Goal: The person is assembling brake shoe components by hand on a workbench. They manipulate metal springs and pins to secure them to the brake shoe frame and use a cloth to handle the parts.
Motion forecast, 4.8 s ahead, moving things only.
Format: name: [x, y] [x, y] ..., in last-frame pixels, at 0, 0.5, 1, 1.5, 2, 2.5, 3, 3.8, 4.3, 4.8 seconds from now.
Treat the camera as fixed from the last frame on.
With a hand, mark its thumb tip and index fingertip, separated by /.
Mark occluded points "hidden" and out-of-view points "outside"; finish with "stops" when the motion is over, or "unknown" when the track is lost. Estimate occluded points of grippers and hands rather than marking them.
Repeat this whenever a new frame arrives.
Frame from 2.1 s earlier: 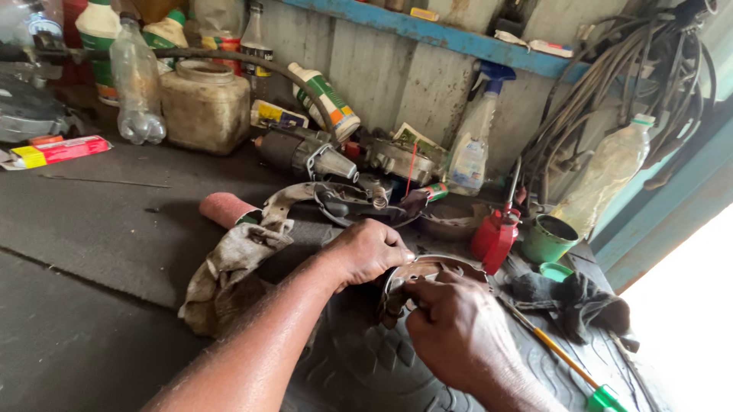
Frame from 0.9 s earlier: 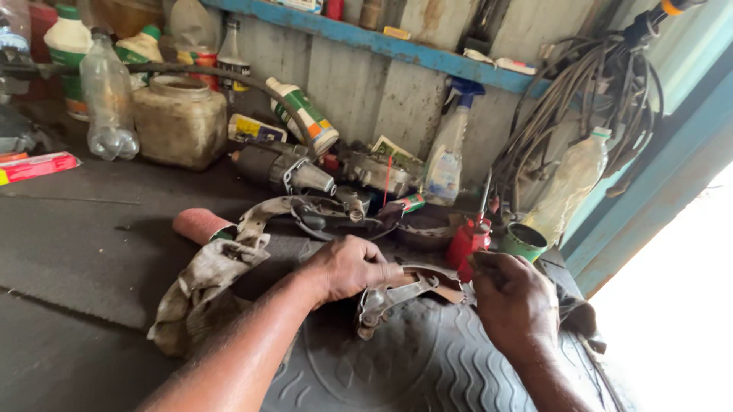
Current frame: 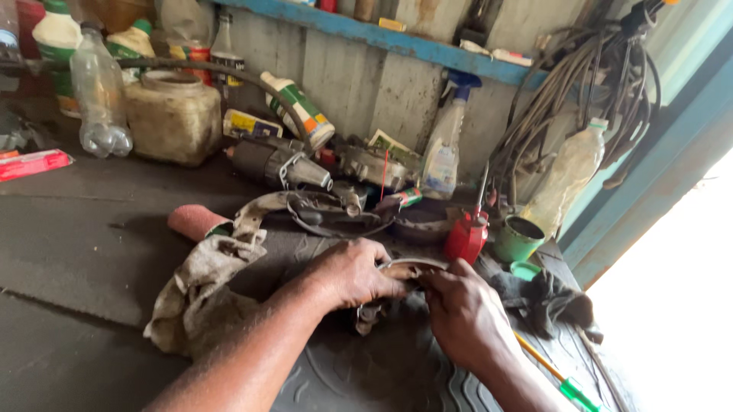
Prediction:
curved metal brake shoe with lever: [403, 275] [402, 276] [401, 279] [401, 282] [394, 282] [401, 279] [400, 284] [393, 276] [392, 286] [390, 283]
left hand: [400, 299]/[386, 275] [397, 299]/[384, 278] [397, 297]/[384, 275] [397, 299]/[383, 277] [397, 301]/[385, 279] [396, 303]/[383, 288] [384, 251]/[378, 261] [386, 260]/[375, 272] stops
right hand: [432, 295]/[418, 279] [433, 296]/[416, 271] [430, 296]/[416, 272] [431, 293]/[412, 273] [418, 291]/[406, 280] [428, 298]/[418, 280] [457, 267]/[463, 267] [423, 298]/[406, 290] [419, 304]/[400, 294] [409, 312]/[410, 315]

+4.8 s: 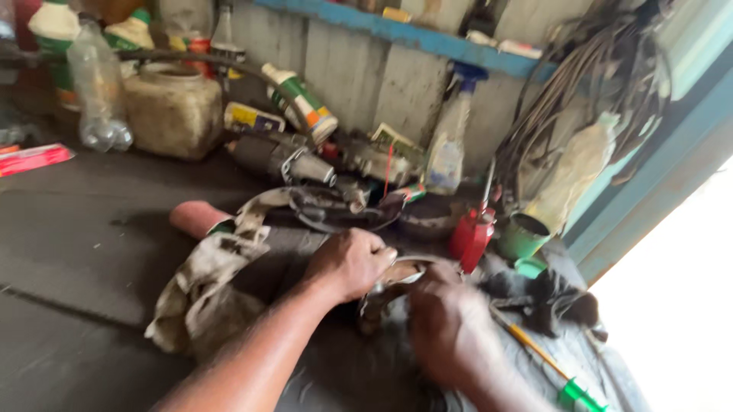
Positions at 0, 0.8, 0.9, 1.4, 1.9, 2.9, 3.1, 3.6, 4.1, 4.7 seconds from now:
small brown piece of sandpaper: hidden [420, 257] [425, 265] [403, 281] [402, 276] [400, 264] [398, 265] [397, 261] [395, 264] [460, 244]
right hand: [422, 305]/[422, 308] [430, 277]/[421, 261] [433, 276]/[426, 265] [411, 296]/[402, 279] [396, 306]/[379, 289] [408, 298]/[390, 287] [410, 301]/[395, 293] [416, 291]/[396, 278] [419, 288]/[399, 263] [468, 251]/[473, 240]

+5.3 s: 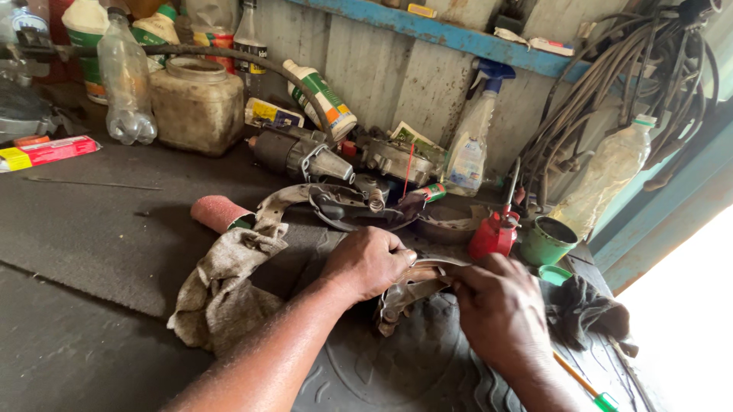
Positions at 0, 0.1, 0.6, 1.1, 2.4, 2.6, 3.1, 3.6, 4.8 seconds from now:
small brown piece of sandpaper: [448, 275] [440, 276] [443, 289] [443, 286] [415, 281] hidden hidden hidden hidden
left hand: [415, 255]/[403, 258] [413, 254]/[400, 262] [413, 253]/[403, 255] [434, 252]/[426, 264] [414, 249]/[414, 250] [415, 254]/[415, 251] [413, 254]/[410, 241] stops
right hand: [458, 286]/[451, 269] [449, 292]/[442, 274] [438, 278]/[433, 273] [454, 271]/[452, 261] [412, 286]/[424, 287] [416, 277]/[424, 278] [416, 278]/[430, 281] [415, 279]/[426, 277] [422, 283]/[433, 283]

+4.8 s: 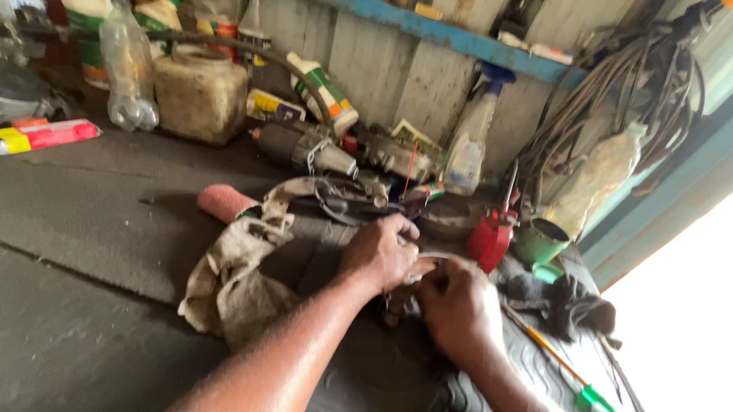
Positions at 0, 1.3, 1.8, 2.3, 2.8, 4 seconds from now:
curved metal brake shoe with lever: [418, 272] [422, 268] [431, 272] [432, 269] [431, 266] [448, 266]
small brown piece of sandpaper: hidden hidden [497, 274] [466, 268] [448, 272] [464, 269]
left hand: [414, 244]/[412, 232] [413, 244]/[412, 235] [411, 245]/[410, 237] [430, 269]/[414, 245] [428, 282]/[418, 245] [433, 294]/[433, 273]
right hand: [424, 272]/[434, 273] [423, 278]/[433, 279] [513, 265]/[504, 261] [473, 275]/[473, 263] [462, 291]/[447, 276] [477, 287]/[465, 267]

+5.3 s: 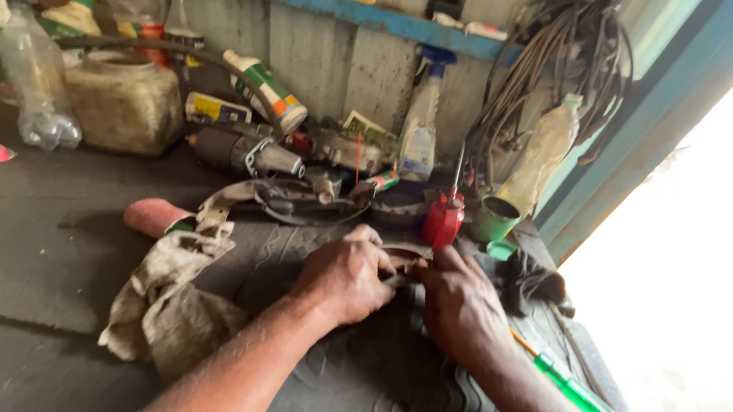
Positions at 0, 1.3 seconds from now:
small brown piece of sandpaper: [416, 268] [433, 254]
right hand: [423, 278]/[406, 268] [442, 267]/[435, 251]

